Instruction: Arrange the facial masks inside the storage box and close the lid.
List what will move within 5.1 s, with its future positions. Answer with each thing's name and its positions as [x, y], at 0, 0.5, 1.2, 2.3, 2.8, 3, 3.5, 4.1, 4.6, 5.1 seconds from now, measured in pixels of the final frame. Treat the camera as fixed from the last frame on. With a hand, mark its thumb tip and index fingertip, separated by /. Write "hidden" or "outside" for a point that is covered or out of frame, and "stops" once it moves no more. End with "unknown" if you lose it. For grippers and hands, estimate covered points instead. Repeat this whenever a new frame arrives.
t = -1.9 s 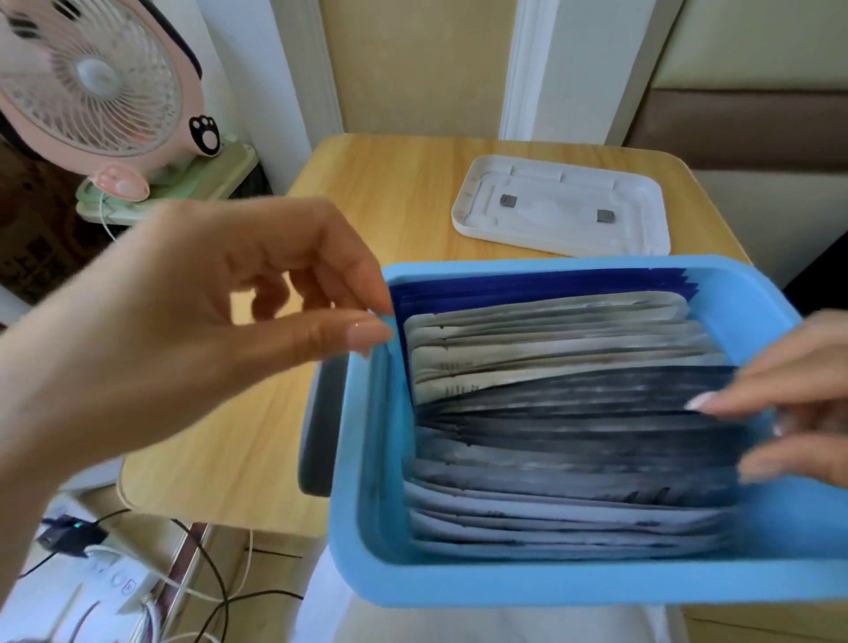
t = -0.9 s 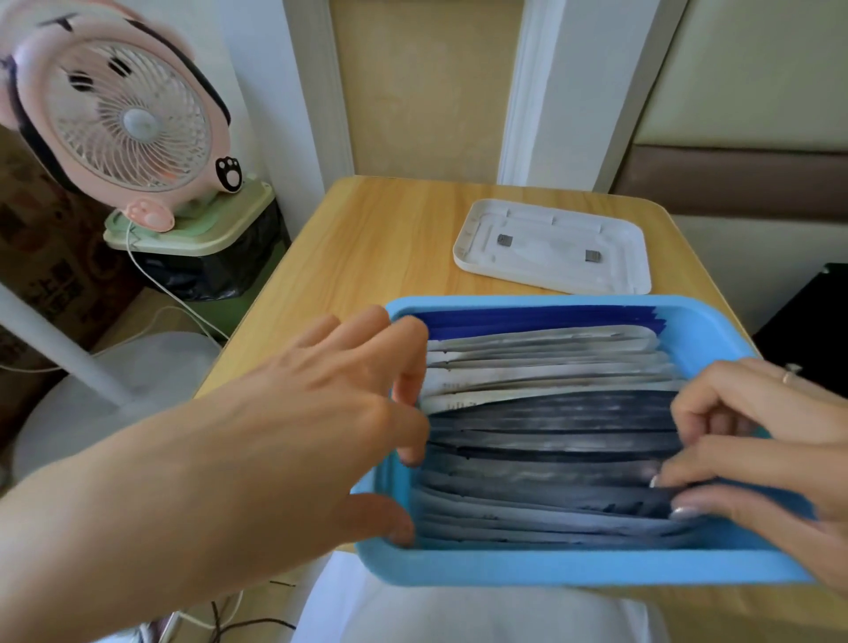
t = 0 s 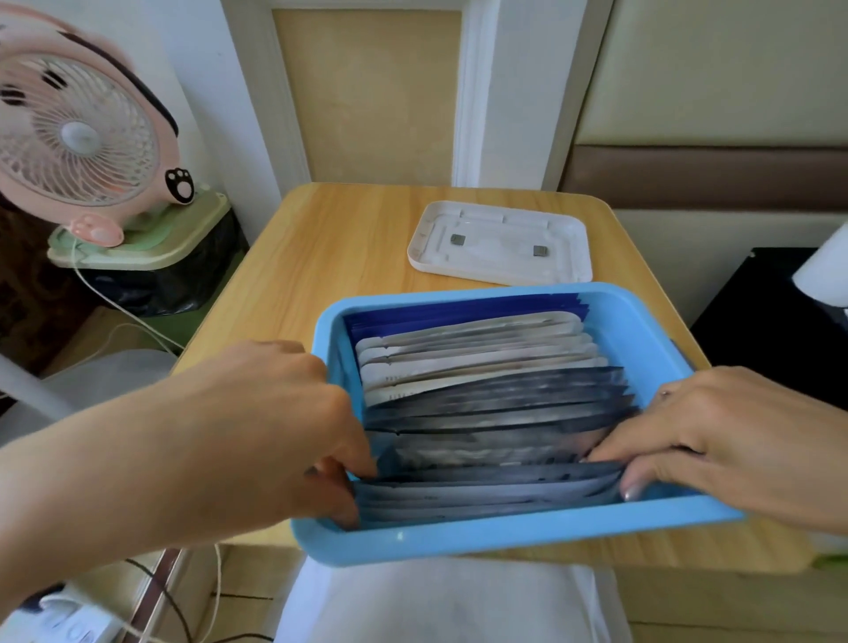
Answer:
stack of facial mask packets: [488, 411] [489, 415] [486, 413] [477, 407] [474, 408] [476, 410] [465, 407] [490, 414] [492, 413] [483, 403]
left hand: [420, 506]/[475, 435] [390, 507]/[335, 511] [371, 390]/[382, 389] [374, 407]/[384, 398] [320, 371]/[382, 383] [316, 375]/[371, 410] [346, 342]/[357, 288] [351, 317]/[358, 288] [342, 308]/[361, 287] [375, 279]/[373, 313]

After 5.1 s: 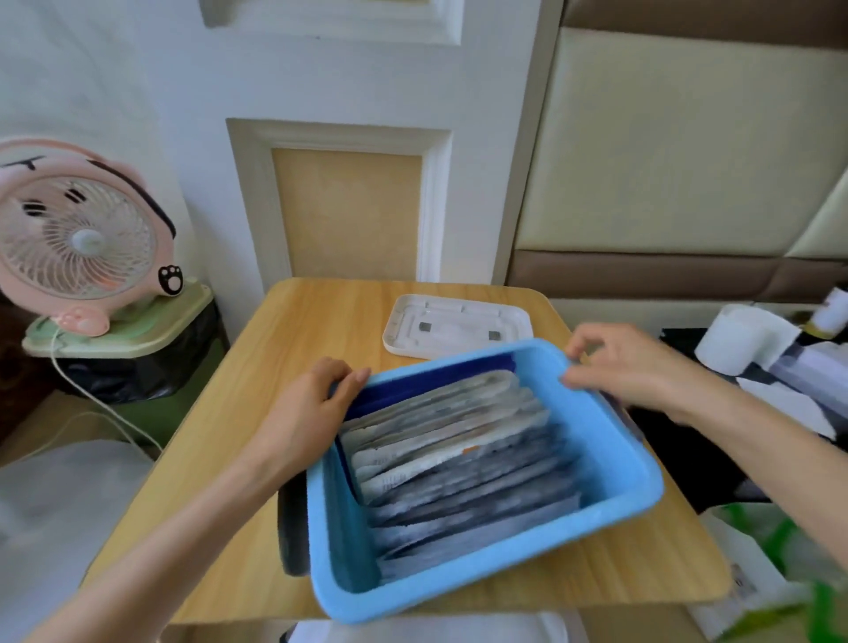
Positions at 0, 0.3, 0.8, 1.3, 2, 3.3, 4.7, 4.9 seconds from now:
blue plastic storage box: [470, 471] [444, 439] [453, 406] [455, 384] [433, 455] [460, 479] [463, 470] [459, 470]
stack of facial mask packets: [457, 464] [429, 438] [449, 418] [451, 396] [419, 458] [447, 480] [448, 470] [442, 469]
left hand: [367, 364]/[364, 392] [312, 395]/[320, 428] [389, 473]/[361, 465] [392, 457]/[377, 442] [347, 368]/[349, 412] [323, 393]/[356, 383] [337, 364]/[366, 376] [343, 360]/[370, 370]
right hand: [556, 382]/[567, 370] [475, 291]/[479, 279] [437, 297]/[427, 252] [486, 259]/[494, 262] [515, 363]/[536, 351] [486, 374]/[467, 423] [495, 376]/[467, 449] [483, 381]/[458, 445]

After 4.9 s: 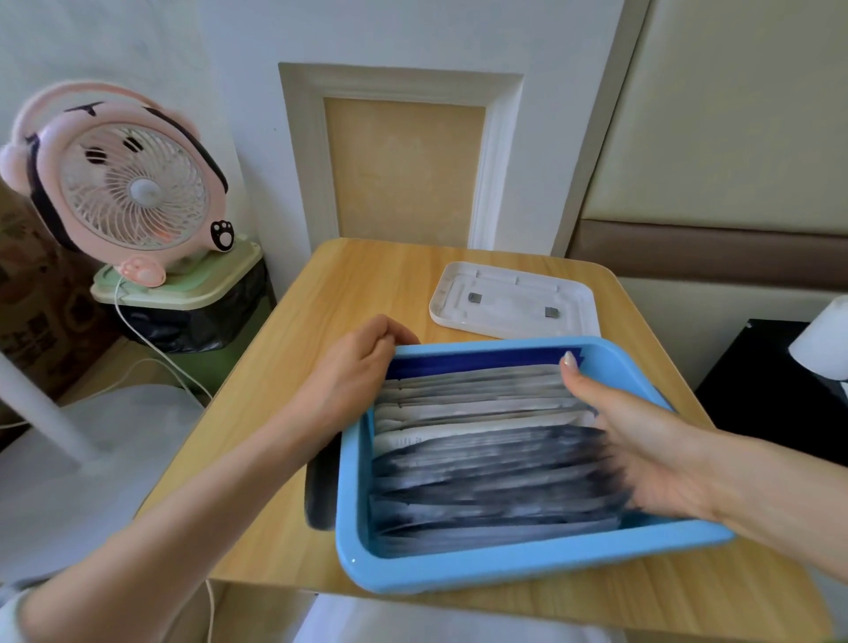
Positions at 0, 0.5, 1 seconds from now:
stack of facial mask packets: [493, 457] [512, 456] [505, 455]
left hand: [390, 327]/[419, 341] [523, 489]/[540, 379] [536, 463]/[494, 425]
right hand: [549, 364]/[512, 432] [585, 344]/[540, 388] [566, 348]/[505, 408]

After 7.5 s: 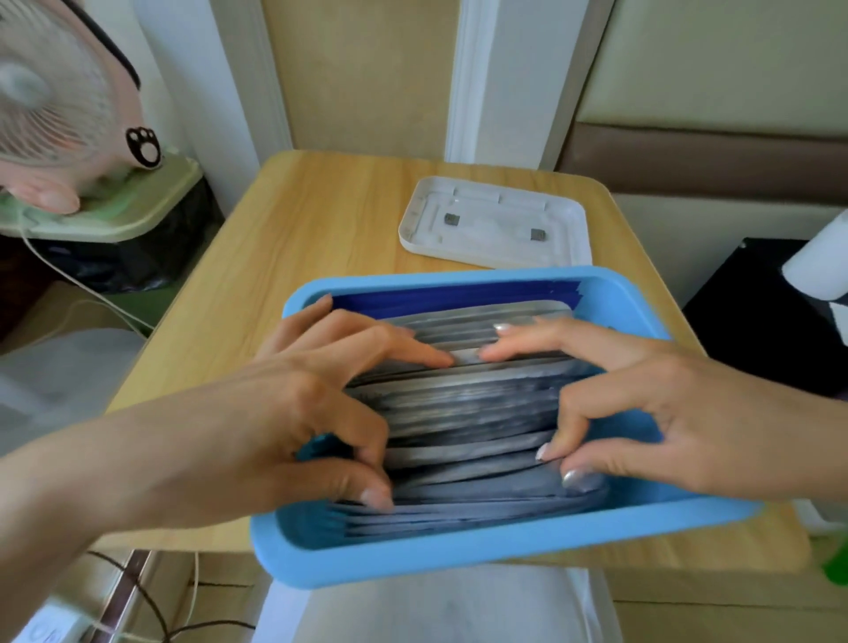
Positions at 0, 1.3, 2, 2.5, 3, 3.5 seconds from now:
blue plastic storage box: [484, 418] [486, 363] [480, 449] [480, 449] [480, 449] [473, 454]
white lid with gray handle: [496, 225] [496, 225] [502, 320] [475, 311] [477, 319] [478, 325]
stack of facial mask packets: [470, 411] [490, 345] hidden hidden hidden hidden
left hand: [399, 475]/[428, 406] [524, 358]/[520, 254] [365, 225]/[357, 244] [350, 220]/[344, 236] [352, 257]/[350, 277] [339, 300]/[342, 293]
right hand: [554, 478]/[545, 474] [595, 270]/[589, 286] [637, 215]/[639, 277] [579, 243]/[578, 277] [581, 248]/[580, 277] [645, 350]/[623, 330]

